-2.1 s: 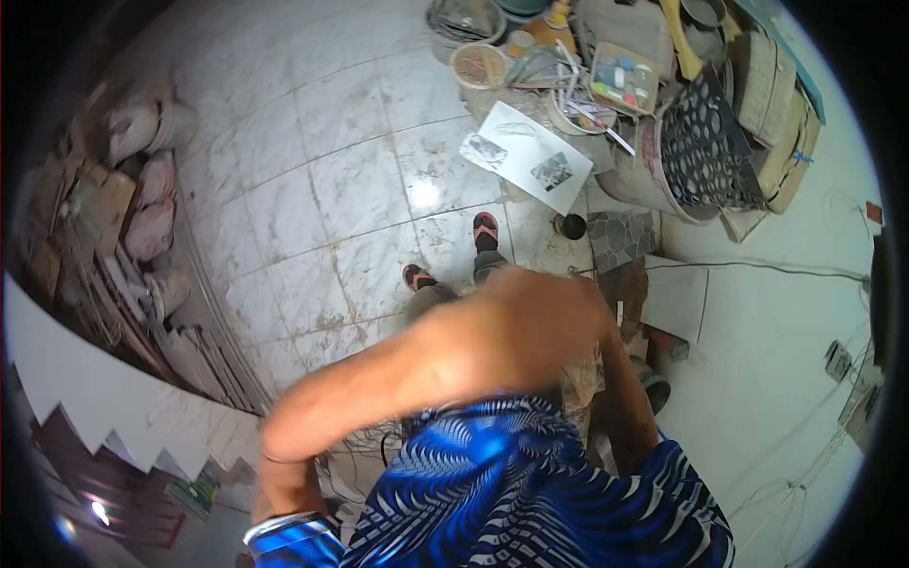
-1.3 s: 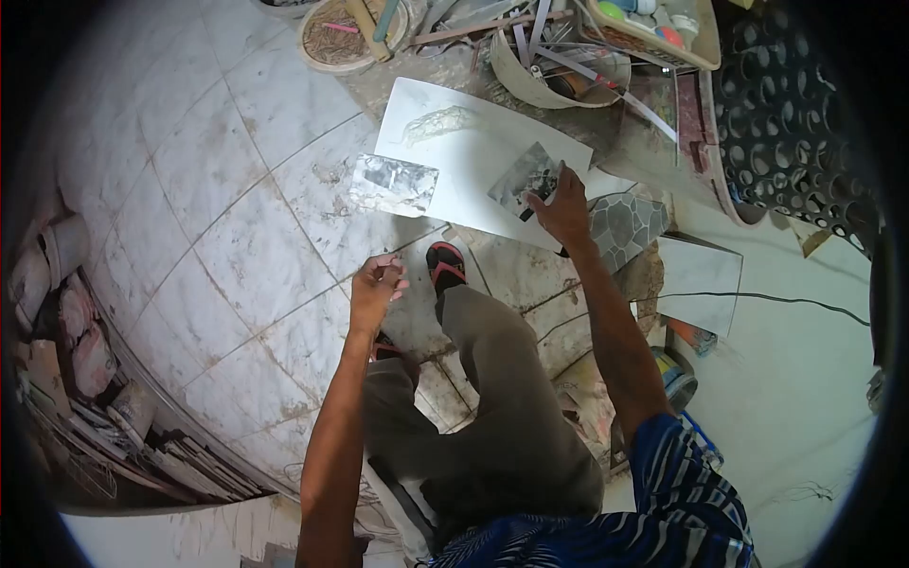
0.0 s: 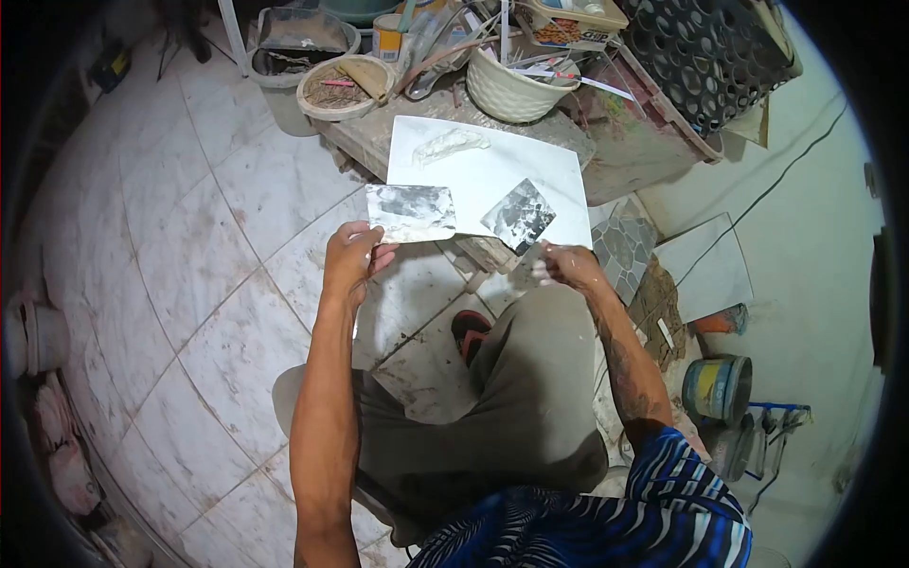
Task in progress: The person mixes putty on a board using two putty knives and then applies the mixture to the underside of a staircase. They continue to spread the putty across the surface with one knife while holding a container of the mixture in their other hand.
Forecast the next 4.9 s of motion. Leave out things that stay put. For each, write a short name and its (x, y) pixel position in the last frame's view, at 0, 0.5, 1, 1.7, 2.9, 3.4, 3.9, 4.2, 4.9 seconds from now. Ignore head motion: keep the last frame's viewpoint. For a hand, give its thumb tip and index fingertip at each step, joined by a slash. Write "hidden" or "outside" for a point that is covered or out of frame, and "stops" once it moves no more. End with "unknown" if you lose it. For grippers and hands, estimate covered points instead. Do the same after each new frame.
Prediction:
wide metal putty knife with a white-coated grip edge: (411, 212) (362, 214) (358, 215) (353, 217) (354, 212) (343, 209) (331, 213) (327, 213) (347, 189)
metal putty knife with a black grip edge: (518, 216) (520, 211) (566, 194) (480, 190) (479, 163) (470, 168) (481, 198) (482, 201) (488, 275)
left hand: (381, 226)/(375, 226) (317, 217)/(322, 213) (298, 205)/(319, 197) (294, 209)/(321, 194) (306, 202)/(324, 193) (293, 208)/(311, 192) (277, 215)/(296, 196) (273, 216)/(292, 195) (304, 211)/(324, 189)
right hand: (541, 242)/(543, 261) (526, 240)/(532, 256) (582, 207)/(582, 213) (484, 206)/(488, 197) (486, 174)/(483, 167) (478, 181)/(474, 169) (475, 198)/(448, 169) (472, 203)/(445, 173) (468, 302)/(444, 298)

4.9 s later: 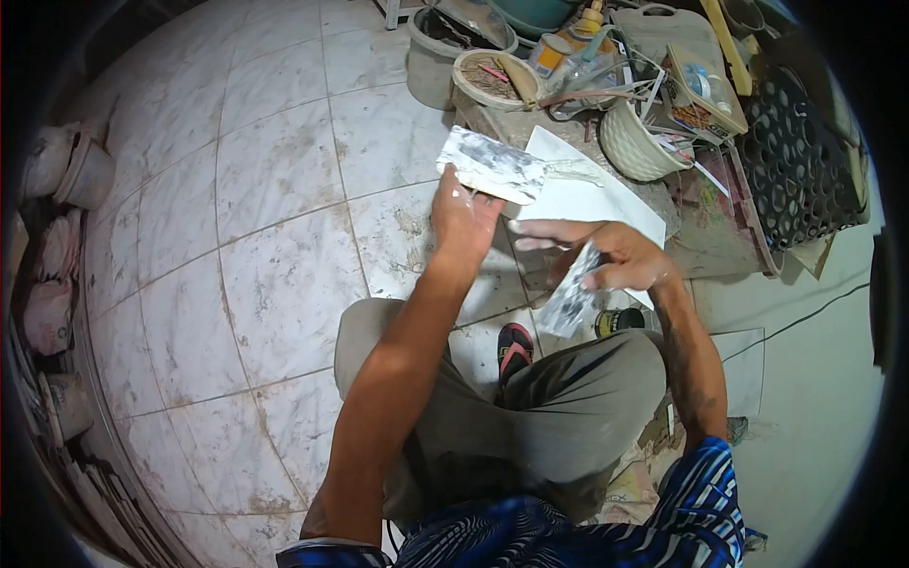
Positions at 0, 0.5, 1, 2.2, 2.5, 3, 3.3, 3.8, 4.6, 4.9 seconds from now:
wide metal putty knife with a white-coated grip edge: (491, 165) (441, 146) (434, 153) (455, 164) (456, 165) (460, 166) (465, 168) (466, 171) stops
metal putty knife with a black grip edge: (572, 293) (581, 197) (546, 188) (553, 191) (559, 191) (594, 181) (599, 176) (579, 191) (623, 185) (636, 215)
left hand: (448, 163)/(468, 155) (396, 154)/(413, 143) (381, 155)/(400, 142) (405, 151)/(427, 140) (405, 152)/(428, 142) (414, 153)/(434, 143) (420, 153)/(442, 145) (420, 151)/(443, 144) (431, 154)/(450, 149) (430, 155)/(452, 151)
right hand: (591, 294)/(565, 286) (599, 196)/(600, 196) (566, 208)/(557, 194) (569, 206)/(565, 196) (574, 210)/(573, 200) (606, 196)/(599, 187) (614, 195)/(609, 187) (601, 201)/(596, 196) (630, 176)/(628, 173) (638, 200)/(638, 205)

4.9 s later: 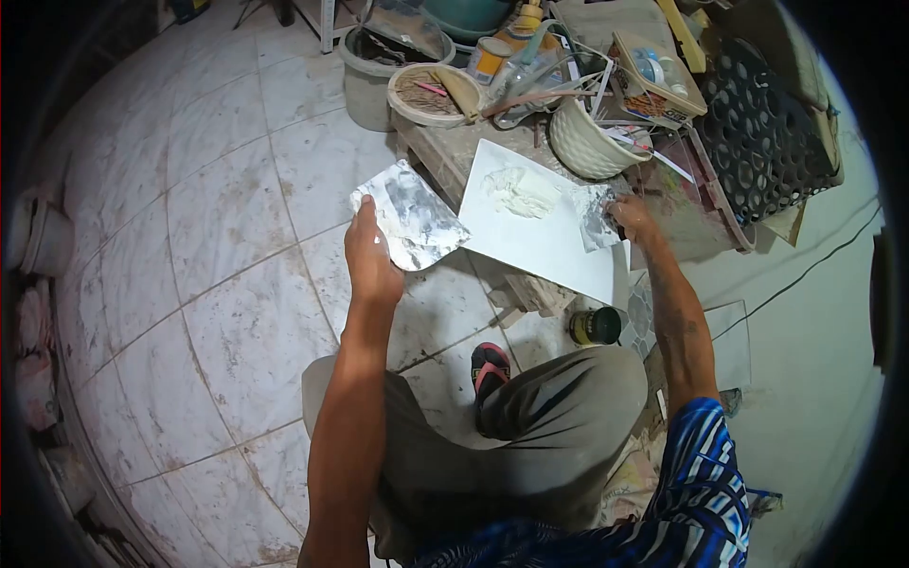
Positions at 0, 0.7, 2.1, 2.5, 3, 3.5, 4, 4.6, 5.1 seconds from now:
wide metal putty knife with a white-coated grip edge: (412, 214) (427, 216) (433, 231) (428, 231) (419, 208) (418, 204) (430, 254) (458, 270) (424, 262)
metal putty knife with a black grip edge: (598, 217) (529, 203) (508, 194) (592, 224) (554, 213) (537, 200) (516, 194) (498, 224) (467, 245)
left hand: (367, 198)/(391, 187) (388, 197)/(409, 189) (393, 205)/(417, 203) (390, 205)/(411, 202) (390, 181)/(406, 183) (396, 173)/(411, 179) (405, 226)/(412, 233) (415, 252)/(437, 250) (373, 246)/(398, 232)
right hand: (599, 201)/(599, 206) (549, 228)/(541, 214) (542, 195)/(521, 190) (604, 210)/(604, 210) (563, 200)/(566, 202) (543, 180)/(545, 179) (521, 176)/(526, 172) (501, 208)/(503, 205) (472, 232)/(474, 215)

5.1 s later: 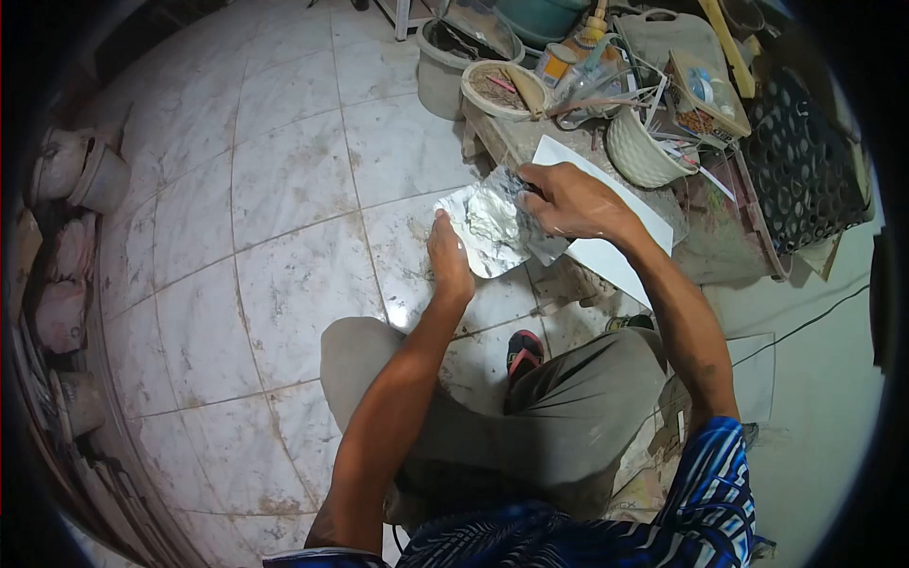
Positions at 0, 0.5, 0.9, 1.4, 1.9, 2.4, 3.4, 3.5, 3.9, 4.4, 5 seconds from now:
wide metal putty knife with a white-coated grip edge: (483, 233) (492, 213) (494, 211) (497, 204) (481, 200) (478, 198) (452, 189) (446, 189) (447, 186) (470, 143) hidden
metal putty knife with a black grip edge: (525, 214) (503, 180) (528, 176) (539, 165) (556, 218) (558, 238) (521, 213) (563, 202) (576, 186) (578, 181) hidden
left hand: (439, 211)/(463, 204) (440, 181)/(473, 174) (442, 177)/(482, 165) (441, 176)/(477, 161) (415, 174)/(459, 158) (419, 181)/(472, 159) (390, 178)/(432, 160) (385, 181)/(425, 162) (386, 174)/(422, 154) (406, 134)/(424, 128) unknown
right hand: (532, 203)/(534, 191) (554, 189)/(551, 170) (573, 195)/(563, 164) (598, 194)/(584, 157) (586, 260)/(568, 220) (563, 269)/(549, 214) (554, 249)/(542, 216) (574, 238)/(570, 209) (587, 208)/(588, 195) (585, 206)/(580, 189) unknown

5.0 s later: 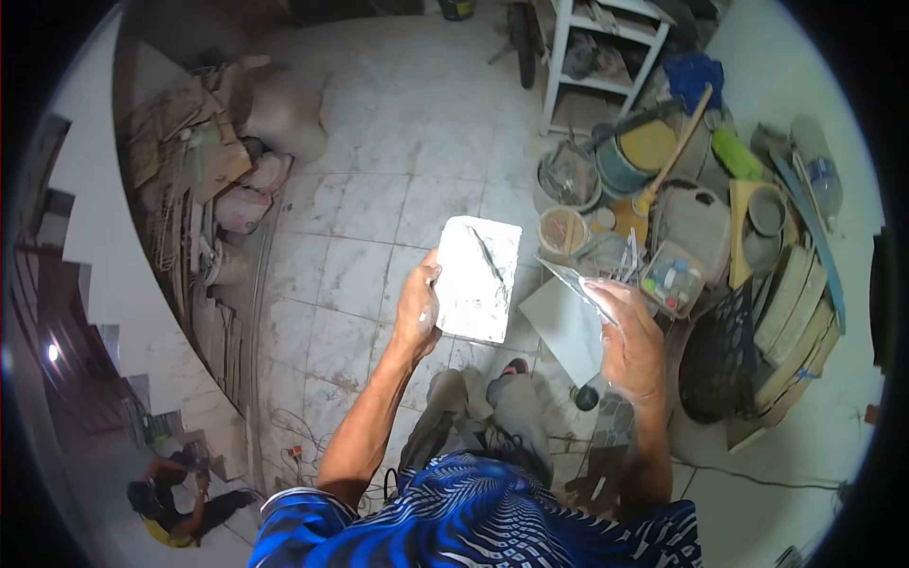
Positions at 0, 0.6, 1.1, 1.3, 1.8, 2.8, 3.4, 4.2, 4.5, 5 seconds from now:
wide metal putty knife with a white-coated grip edge: (477, 278) (346, 171) (296, 101) (320, 104) (329, 113) (304, 173) (299, 209) (253, 176) (234, 171) (250, 168)
metal putty knife with a black grip edge: (577, 287) (484, 223) (352, 148) (365, 137) (368, 138) (334, 157) (314, 122) (225, 126) (237, 141) (263, 147)
left hand: (437, 266)/(464, 244) (302, 184)/(332, 160) (272, 143)/(290, 114) (291, 149)/(308, 121) (310, 184)/(302, 123) (312, 195)/(293, 158) (302, 224)/(298, 192) (222, 176)/(247, 153) (212, 165)/(236, 141) (223, 166)/(249, 144)
right hand: (608, 326)/(591, 289) (523, 215)/(508, 192) (371, 135)/(363, 127) (383, 124)/(374, 117) (390, 121)/(382, 112) (358, 146)/(340, 127) (349, 105)/(331, 92) (286, 126)/(229, 103) (287, 157)/(214, 134) (297, 167)/(241, 142)

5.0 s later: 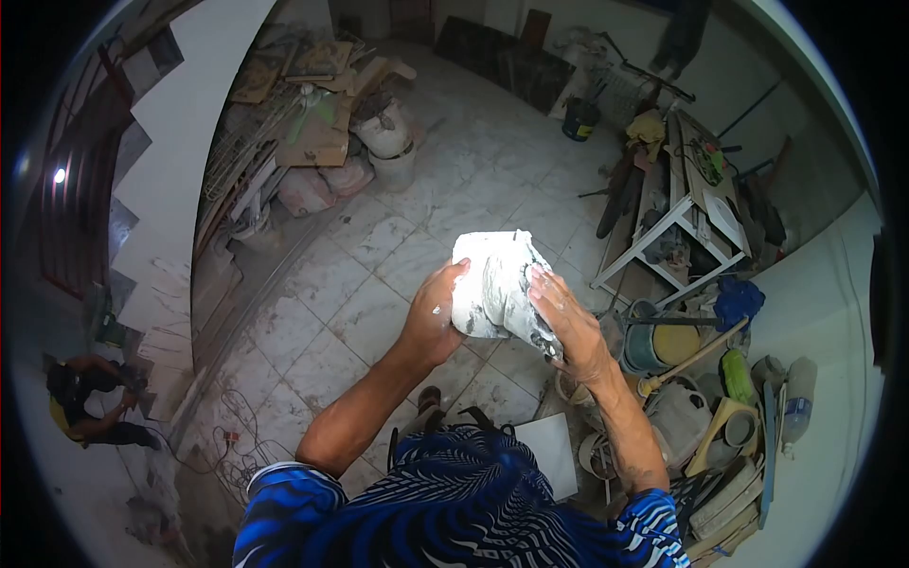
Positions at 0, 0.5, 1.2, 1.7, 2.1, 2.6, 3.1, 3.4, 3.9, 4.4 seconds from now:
wide metal putty knife with a white-coated grip edge: (487, 284) (424, 224) (401, 179) (375, 111) (340, 103) (310, 51) (309, 35) (309, 37) (302, 40) (294, 70)
metal putty knife with a black grip edge: (533, 298) (518, 253) (426, 173) (459, 138) (409, 110) (355, 9) (333, 3) (326, 8) (325, 11) outside
left hand: (465, 262)/(490, 255) (389, 211)/(411, 204) (378, 166)/(401, 167) (348, 105)/(364, 104) (316, 100)/(331, 100) (293, 48)/(303, 47) (293, 32)/(301, 32) (295, 33)/(302, 33) (288, 37)/(294, 37) (277, 71)/(285, 70)
right hand: (540, 329)/(532, 290) (518, 290)/(516, 272) (433, 202)/(413, 156) (467, 141)/(460, 132) (414, 111)/(409, 111) (374, 13)/(357, 3) (346, 2)/(334, 1) (338, 6)/(328, 7) (335, 6)/(325, 10) outside

